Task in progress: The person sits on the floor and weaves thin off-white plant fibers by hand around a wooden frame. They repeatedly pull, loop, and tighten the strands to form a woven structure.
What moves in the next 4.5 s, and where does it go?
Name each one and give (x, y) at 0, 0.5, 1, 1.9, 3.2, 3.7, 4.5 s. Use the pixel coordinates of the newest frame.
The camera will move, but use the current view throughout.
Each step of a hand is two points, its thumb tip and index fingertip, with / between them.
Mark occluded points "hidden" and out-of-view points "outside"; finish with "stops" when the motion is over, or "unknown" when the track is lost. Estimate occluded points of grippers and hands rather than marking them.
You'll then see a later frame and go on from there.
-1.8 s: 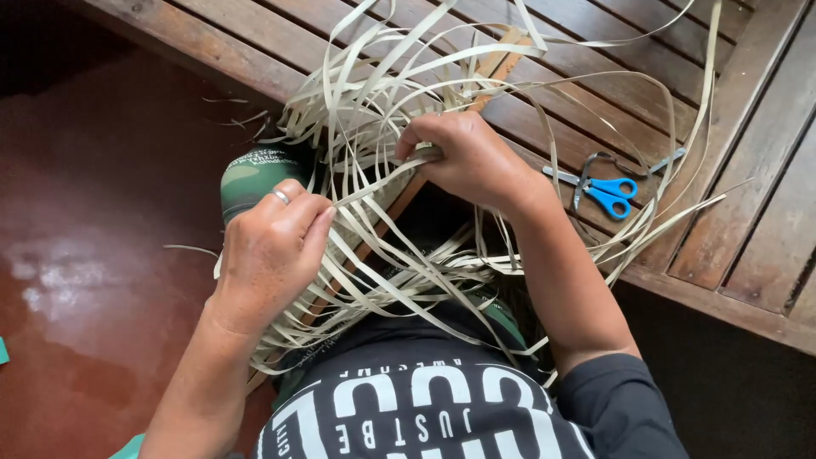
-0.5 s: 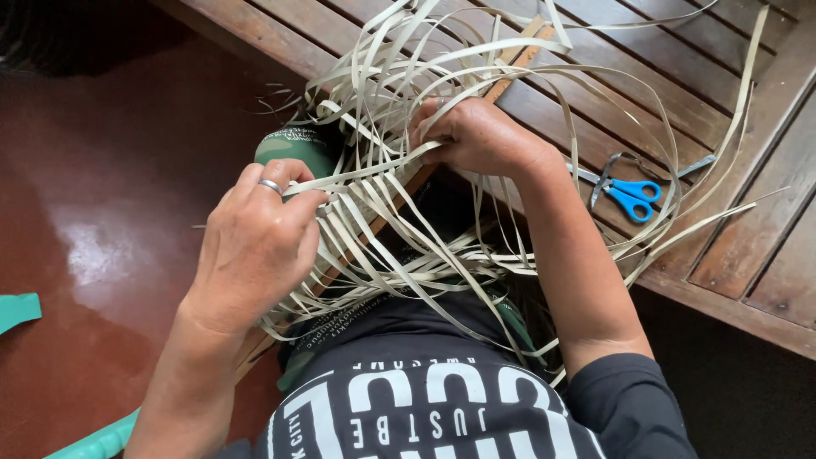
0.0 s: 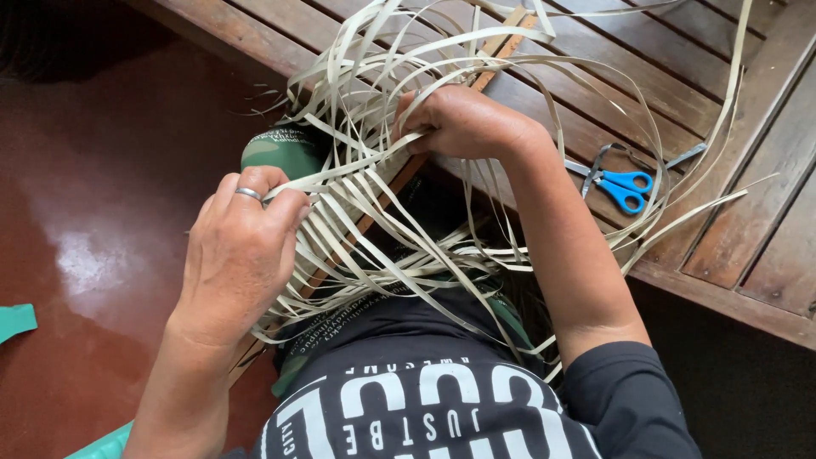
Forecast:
left hand: (280, 209)/(288, 213) (303, 201)/(305, 197) (275, 223)/(300, 222) (293, 195)/(292, 230) (285, 218)/(296, 203) (256, 255)/(294, 241) (284, 204)/(316, 192)
right hand: (413, 153)/(393, 144) (413, 155)/(398, 149) (411, 157)/(394, 148) (411, 162)/(400, 146) (404, 160)/(401, 152) (410, 163)/(398, 142) (426, 142)/(418, 145)

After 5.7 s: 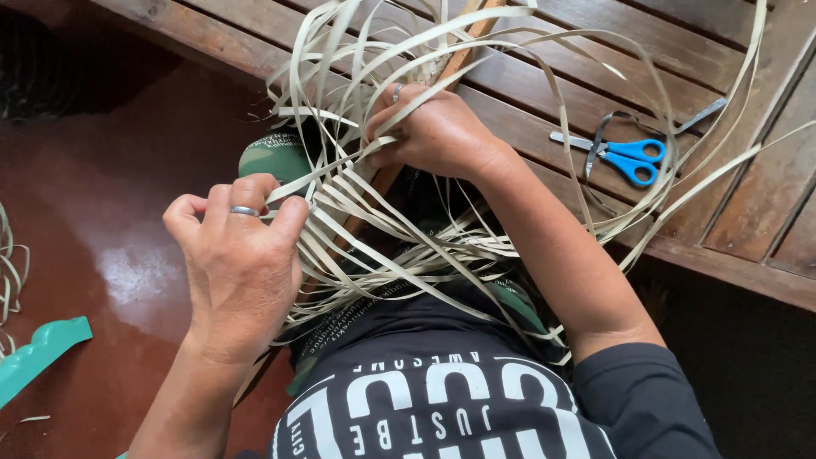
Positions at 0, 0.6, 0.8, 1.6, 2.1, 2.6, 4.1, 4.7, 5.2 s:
off-white fiber weaving on a wooden frame: (344, 191) (343, 191) (344, 189) (347, 190) (348, 186) (361, 184) (350, 191) (364, 185) (373, 181)
left hand: (243, 237)/(287, 231) (236, 262)/(277, 236) (253, 228)/(278, 234) (303, 183)/(300, 194) (315, 198)/(304, 193) (333, 202)/(328, 213) (324, 198)/(317, 202) (365, 177)/(336, 186) (339, 175)/(349, 186)
right hand: (373, 166)/(367, 146) (372, 165)/(371, 149) (381, 167)/(377, 149) (388, 151)/(395, 168) (395, 138)/(388, 166) (414, 112)/(410, 135) (375, 202)/(378, 207) (366, 201)/(374, 205) (378, 163)/(376, 181)

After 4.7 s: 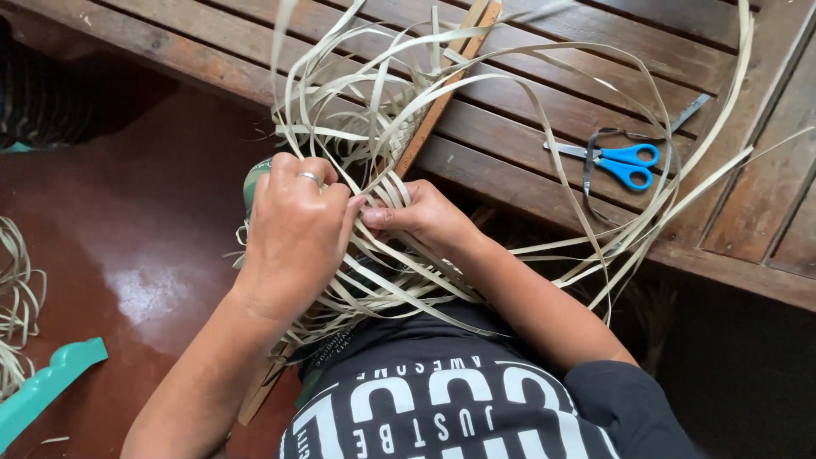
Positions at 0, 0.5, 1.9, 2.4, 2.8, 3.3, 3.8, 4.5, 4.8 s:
off-white fiber weaving on a wooden frame: (362, 204) (371, 200) (361, 202) (369, 201) (372, 202) (371, 203) (377, 197) (376, 190) (373, 186)
left hand: (362, 197)/(335, 207) (338, 196)/(347, 206) (316, 189)/(330, 201) (349, 201)/(345, 202) (353, 196)/(352, 197) (357, 195)/(355, 193) (352, 195)/(357, 203) (363, 186)/(360, 190) (363, 184)/(358, 186)
right hand: (365, 220)/(374, 222) (375, 182)/(374, 199) (360, 191)/(360, 186) (355, 178)/(358, 179) (363, 196)/(368, 189) (382, 234)/(387, 227) (387, 206)/(395, 194) (397, 195)/(401, 180) (367, 166)/(374, 159)

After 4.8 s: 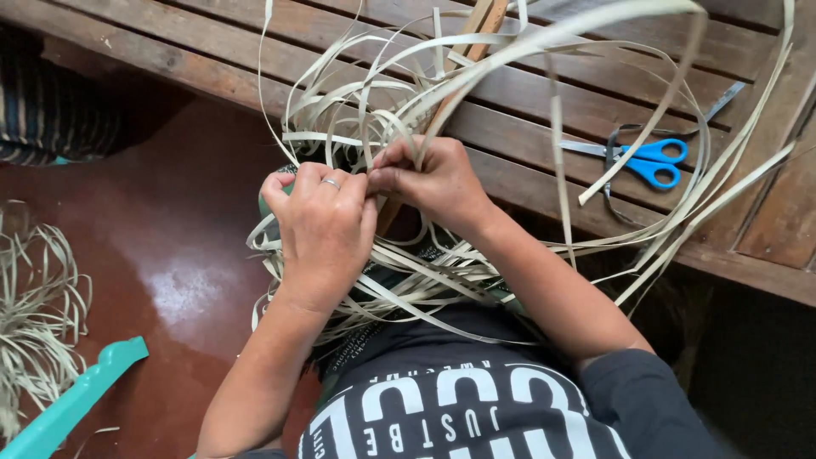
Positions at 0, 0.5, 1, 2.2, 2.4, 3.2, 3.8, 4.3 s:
off-white fiber weaving on a wooden frame: (375, 194) (382, 192) (384, 194) (388, 187) (390, 188) stops
left hand: (365, 192)/(360, 194) (368, 190)/(367, 191) (367, 185)/(366, 187) (384, 188)/(371, 190) (379, 180)/(375, 182) (384, 165)/(381, 169) (384, 176)/(376, 180) (385, 172)/(377, 169)
right hand: (368, 174)/(374, 167) (391, 241)/(395, 223) (391, 212)/(385, 211) (390, 232)/(392, 224) (416, 175)/(425, 163) (412, 177)/(423, 161) (413, 210)/(417, 199) (395, 195)/(409, 192)

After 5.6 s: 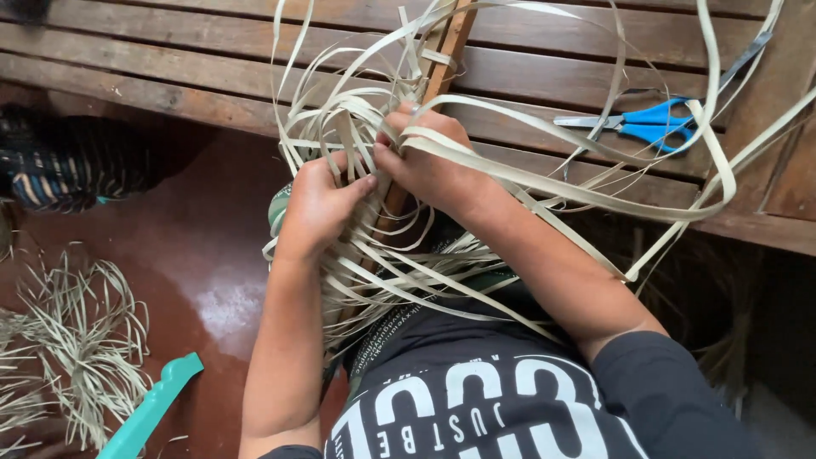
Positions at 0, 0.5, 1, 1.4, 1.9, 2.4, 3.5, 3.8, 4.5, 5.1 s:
off-white fiber weaving on a wooden frame: (375, 194) (374, 199) (377, 192) (379, 190) (377, 191) (375, 195) (378, 194) (358, 203) (355, 209) (353, 210)
left hand: (382, 186)/(376, 181) (381, 184)/(381, 169) (379, 181)/(364, 194) (386, 179)/(365, 193) (372, 172)/(369, 188) (381, 171)/(368, 174) (359, 154)/(354, 150) (256, 65)/(269, 71) (315, 186)/(319, 194) (319, 222)/(326, 223)
right hand: (372, 145)/(388, 146) (383, 171)/(395, 171) (391, 148)/(398, 131) (385, 148)/(399, 153) (416, 234)/(420, 223) (536, 227)/(522, 234) (411, 220)/(425, 174) (484, 273)/(509, 247) (426, 200)/(412, 178) (377, 180)/(340, 134)

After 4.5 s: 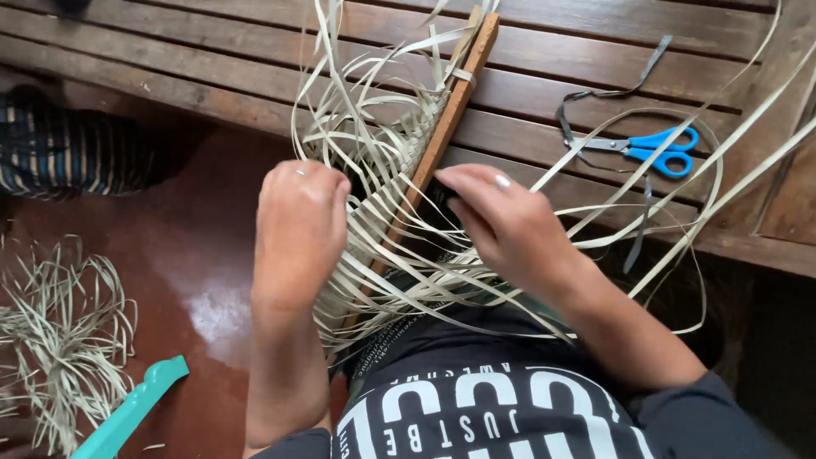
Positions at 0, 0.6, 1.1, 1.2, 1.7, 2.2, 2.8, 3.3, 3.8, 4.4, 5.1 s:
off-white fiber weaving on a wooden frame: (376, 209) (373, 210) (364, 218) (362, 220) (377, 211) (367, 204) (380, 209) (365, 219) (381, 208) (364, 221) (379, 208)
left hand: (341, 184)/(343, 192) (340, 218)/(347, 220) (262, 264)/(260, 259) (244, 259)/(253, 233) (363, 203)/(355, 210) (399, 232)/(417, 236) (363, 228)/(372, 221) (113, 286)/(110, 261) (391, 201)/(378, 191) (260, 201)/(262, 196) (359, 194)/(373, 203)
right hand: (446, 203)/(435, 181) (396, 184)/(365, 138) (394, 187)/(367, 152) (390, 193)/(372, 173) (386, 168)/(380, 166) (390, 159)/(400, 173) (402, 203)/(399, 198) (412, 166)/(399, 153) (392, 190)/(395, 184) (395, 190)/(397, 191) (383, 174)/(371, 151)

